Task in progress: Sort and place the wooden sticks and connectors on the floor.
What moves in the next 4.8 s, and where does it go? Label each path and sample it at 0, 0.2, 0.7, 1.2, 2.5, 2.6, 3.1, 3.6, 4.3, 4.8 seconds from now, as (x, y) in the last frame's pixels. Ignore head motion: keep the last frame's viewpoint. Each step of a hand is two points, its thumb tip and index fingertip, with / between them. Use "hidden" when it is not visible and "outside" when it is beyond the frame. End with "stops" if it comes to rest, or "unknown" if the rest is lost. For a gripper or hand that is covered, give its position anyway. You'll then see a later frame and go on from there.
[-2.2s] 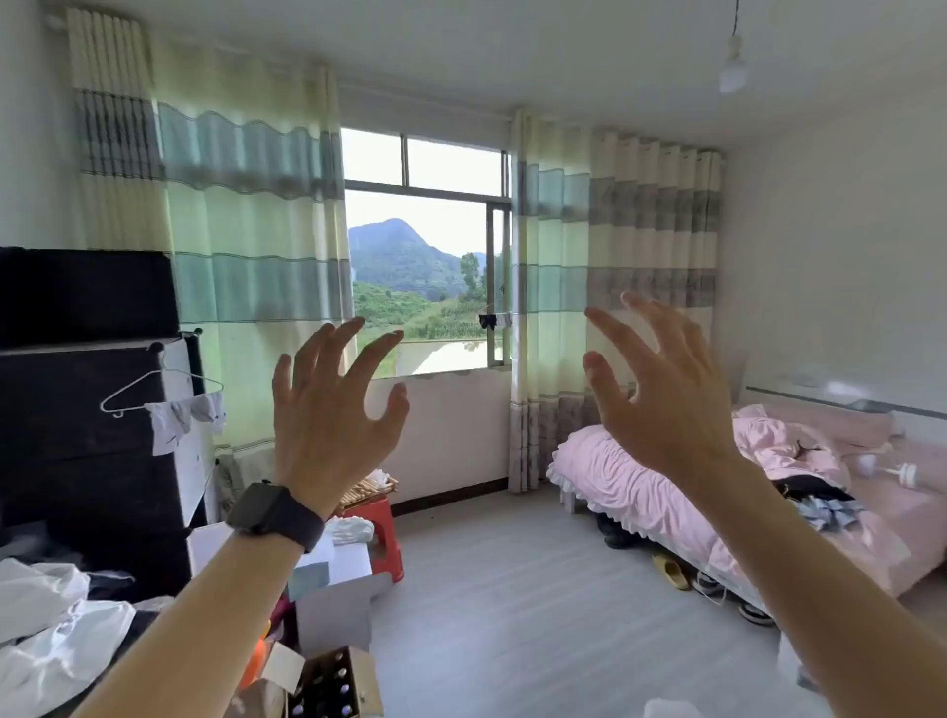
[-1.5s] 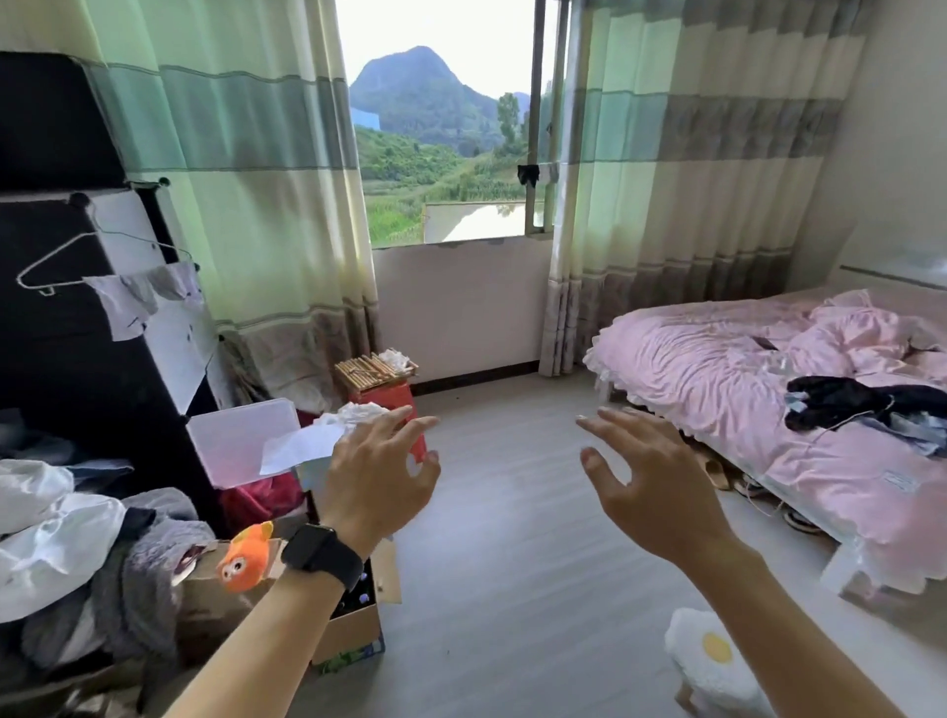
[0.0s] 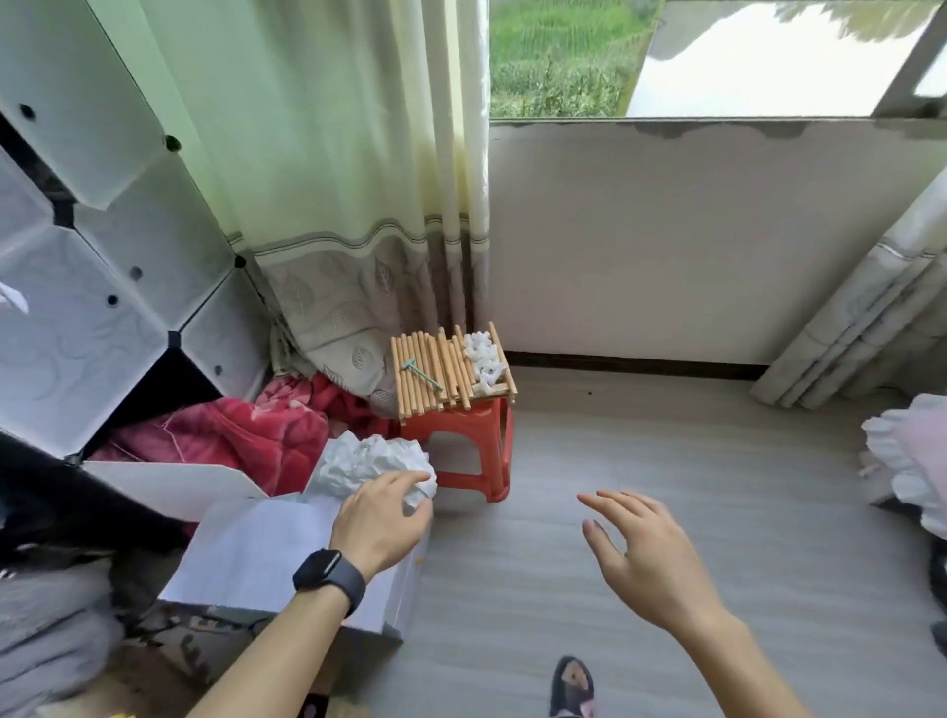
slatted wooden shelf panels: (454, 375) (454, 375) (454, 375) (453, 373) (722, 571) (766, 650) outside outside outside outside
small teal mallet: (422, 375) (422, 375) (422, 375) (419, 382) (676, 502) (718, 563) outside outside outside outside
bundle of wooden sticks: hidden hidden (444, 352) (445, 371) (720, 560) (762, 637) outside outside outside outside
bunch of white plastic connectors: (482, 361) (482, 361) (482, 361) (482, 356) (785, 663) outside outside hidden outside outside
left hand: (428, 498)/(432, 474) (433, 420)/(433, 404) (399, 352)/(386, 360) (395, 360)/(405, 371) (706, 445)/(690, 455) (757, 503)/(739, 508) outside outside outside outside
right hand: (588, 521)/(580, 490) (558, 415)/(553, 397) (497, 330)/(509, 334) (501, 351)/(492, 360) (833, 708)/(786, 690) outside outside unknown

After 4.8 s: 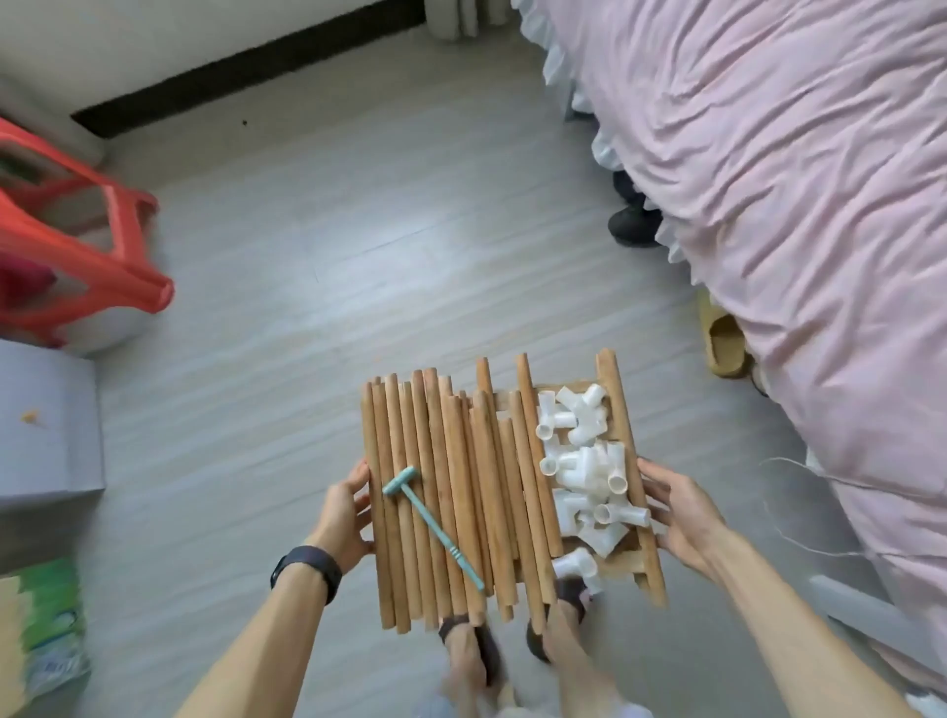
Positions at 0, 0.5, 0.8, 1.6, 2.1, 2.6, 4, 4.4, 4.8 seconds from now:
slatted wooden shelf panels: (507, 496) (484, 473) (481, 467) (477, 474) stops
small teal mallet: (436, 529) (446, 495) (448, 486) (445, 495) (495, 462) (629, 510) (633, 500) stops
bundle of wooden sticks: (496, 491) (479, 473) (477, 466) (473, 471) (473, 471) (473, 471) (478, 473) stops
bunch of white plastic connectors: (590, 474) (531, 459) (525, 451) stops
left hand: (364, 468)/(380, 468) (404, 464)/(412, 463) (406, 459)/(413, 455) (452, 512)/(422, 485) (450, 513)/(423, 484) (482, 504)/(464, 469) (478, 481)/(457, 469) (477, 485)/(454, 475) (479, 485)/(463, 472)
right hand: (636, 461)/(613, 471) (550, 451)/(540, 461) (541, 444)/(533, 454) (452, 503)/(457, 476) (492, 490)/(499, 492) (620, 536)/(632, 535) (498, 475)/(499, 477) (488, 477)/(494, 476) (478, 484)/(483, 480)

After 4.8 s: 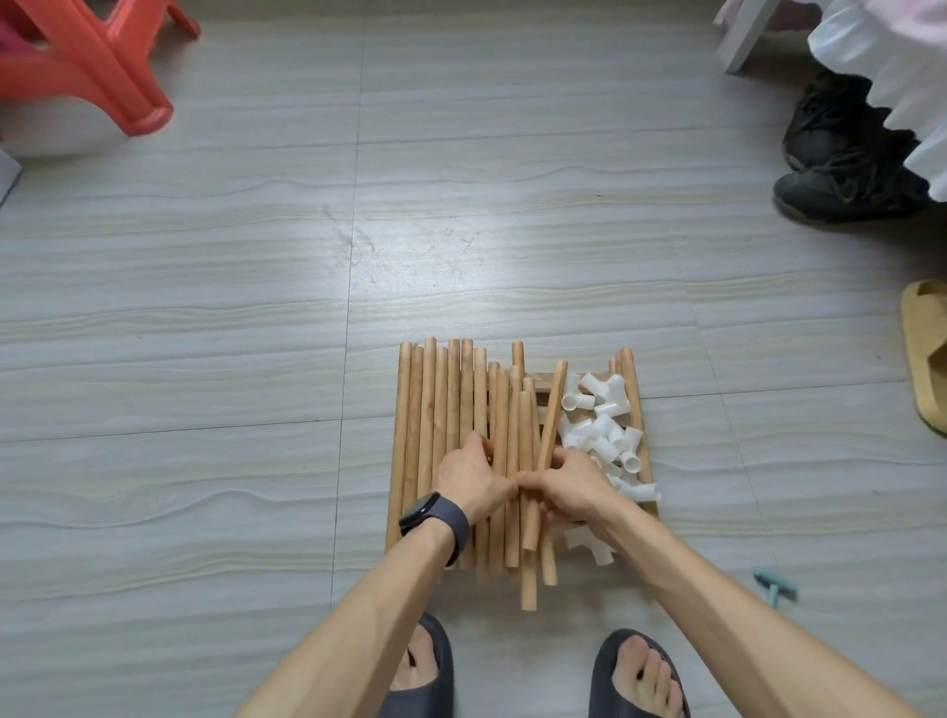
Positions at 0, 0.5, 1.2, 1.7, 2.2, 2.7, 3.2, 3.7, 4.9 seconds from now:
bundle of wooden sticks: (518, 471) (511, 460) (290, 533) (306, 517) (302, 517) (296, 516) (289, 522) stops
small bunch of wooden sticks: hidden hidden (428, 450) (428, 450) (428, 450) (428, 450) (444, 446) (457, 457) (225, 523)
small bunch of wooden sticks: hidden hidden (496, 462) (496, 462) (496, 462) (496, 462) (504, 460) (506, 473) (349, 503)
left hand: (521, 476)/(494, 449) (502, 464)/(471, 423) (271, 543)/(282, 510) (288, 531)/(267, 504) (305, 519)/(259, 489) (317, 500)/(270, 469) (454, 479)/(424, 428) (456, 459)/(433, 434) (239, 518)/(222, 490)
right hand: (520, 476)/(529, 474) (507, 459)/(506, 451) (288, 522)/(301, 520) (311, 556)/(330, 527) (322, 562)/(342, 513) (347, 475)/(348, 452) (497, 469)/(518, 453) (489, 466)/(520, 447) (335, 496)/(341, 489)

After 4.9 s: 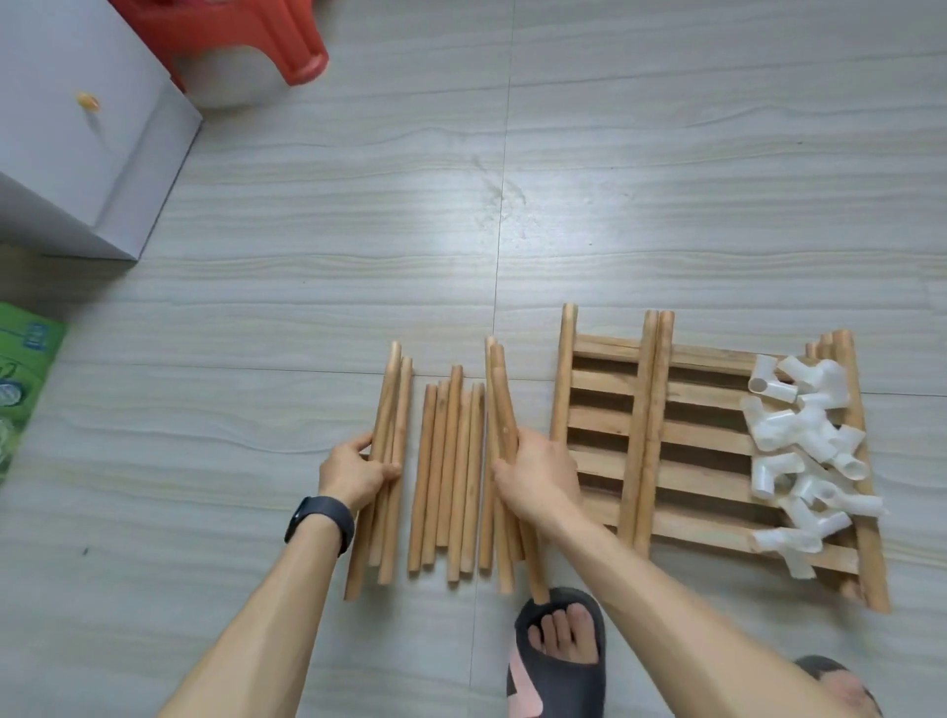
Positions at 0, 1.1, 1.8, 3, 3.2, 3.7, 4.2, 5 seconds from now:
small bunch of wooden sticks: (380, 466) (395, 445) (398, 464) (398, 464) (399, 454) (369, 451) (366, 448) (382, 428)
small bunch of wooden sticks: (511, 466) (502, 453) (503, 459) (503, 459) (500, 449) (462, 440) (469, 441) (596, 428)
pair of wooden sticks: (645, 429) (645, 429) (650, 414) (364, 457) (366, 449) (336, 461) (333, 455) (353, 424)
left hand: (398, 464)/(380, 435) (414, 471)/(381, 433) (658, 464)/(622, 418) (365, 463)/(343, 435) (385, 466)/(358, 435) (420, 468)/(354, 438) (431, 469)/(376, 427) (792, 488)/(813, 413)
right hand: (501, 457)/(503, 451) (476, 502)/(508, 439) (674, 483)/(688, 415) (469, 478)/(517, 438) (467, 485)/(511, 439) (456, 522)/(461, 447) (462, 512)/(453, 445) (823, 481)/(848, 411)

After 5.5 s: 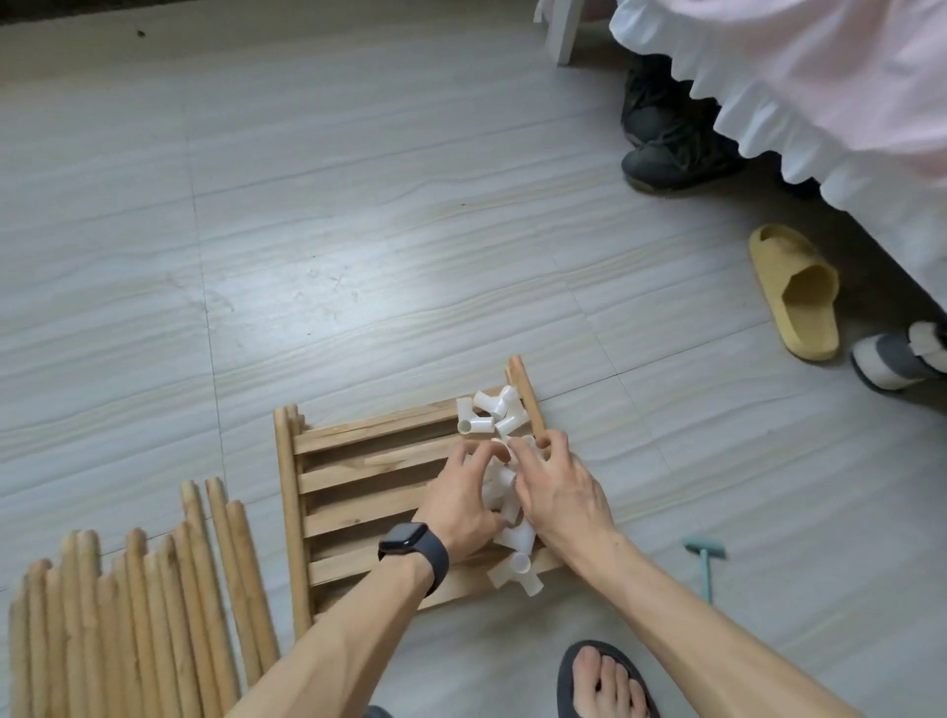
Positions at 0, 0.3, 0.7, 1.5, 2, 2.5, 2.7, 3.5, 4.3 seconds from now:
bunch of white plastic connectors: (503, 481) (499, 492) (502, 444) (666, 462) stops
handful of white plastic connectors: hidden hidden hidden (549, 527) (549, 527) (549, 527) (530, 508) (586, 483) (700, 480)
left hand: (502, 510)/(507, 457) (500, 516)/(502, 472) (484, 459)/(518, 420) (655, 495)/(651, 436) (586, 449)/(625, 408) (466, 462)/(517, 391) (485, 449)/(537, 420) (463, 427)/(509, 424) (635, 440)/(655, 409)
right hand: (518, 477)/(514, 451) (526, 475)/(528, 478) (564, 457)/(562, 464) (696, 452)/(693, 446) (704, 486)/(711, 457) (467, 566)/(491, 477) (492, 548)/(496, 505) (559, 494)/(564, 474) (690, 467)/(695, 450)

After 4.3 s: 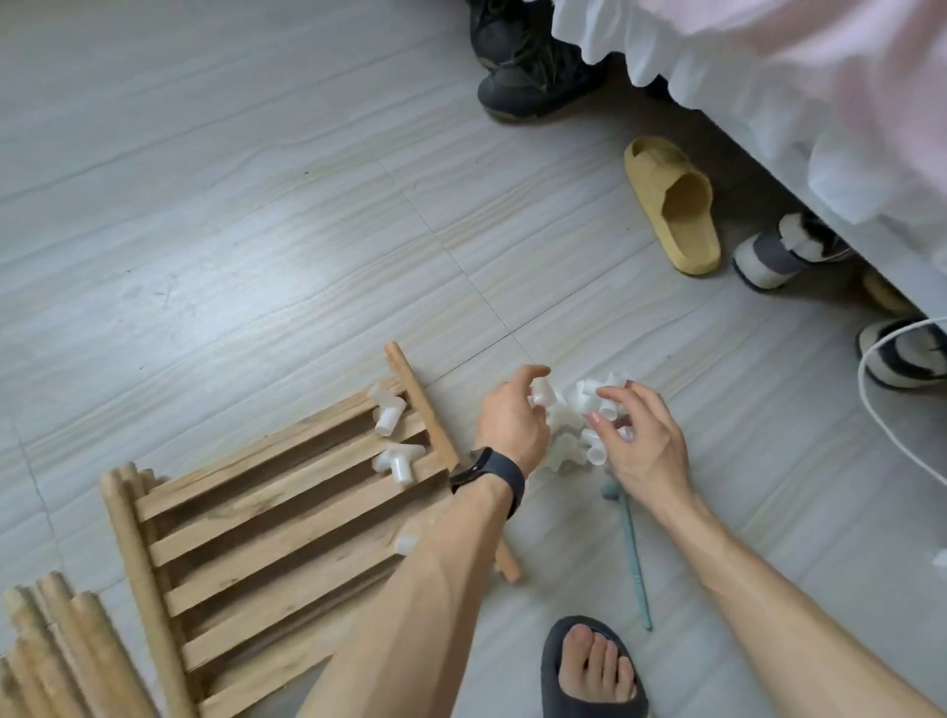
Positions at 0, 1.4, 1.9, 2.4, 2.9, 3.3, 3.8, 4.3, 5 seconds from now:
slatted wooden shelf panels: (303, 548) (303, 548) (303, 548) (303, 548) (303, 548) (303, 548) (303, 548) (306, 546) (330, 531)
bunch of white plastic connectors: (589, 407) (589, 407) (589, 407) (589, 407) (589, 407) (589, 407) (588, 422) (569, 443) (569, 443)
handful of white plastic connectors: (604, 429) (595, 477) (595, 477) (595, 477) hidden hidden hidden hidden hidden
white plastic connector pair: (394, 438) (394, 438) (392, 433) (406, 429) (488, 406) (577, 417) hidden hidden hidden
white plastic connector: (405, 543) (415, 542) (422, 541) (425, 539) (593, 442) hidden hidden hidden hidden
left hand: (533, 403)/(547, 365) (419, 479)/(429, 414) (416, 471)/(401, 435) (412, 457)/(411, 448) (498, 424)/(507, 390) (592, 441)/(584, 401) (549, 426)/(561, 385) (202, 618)/(153, 568) (207, 620)/(206, 604)
right hand: (597, 416)/(599, 395) (428, 574)/(418, 518) (438, 548)/(434, 518) (437, 550)/(435, 523) (581, 451)/(592, 434) (623, 443)/(615, 415) (613, 449)/(610, 417) (452, 515)/(475, 457) (482, 483)/(484, 490)

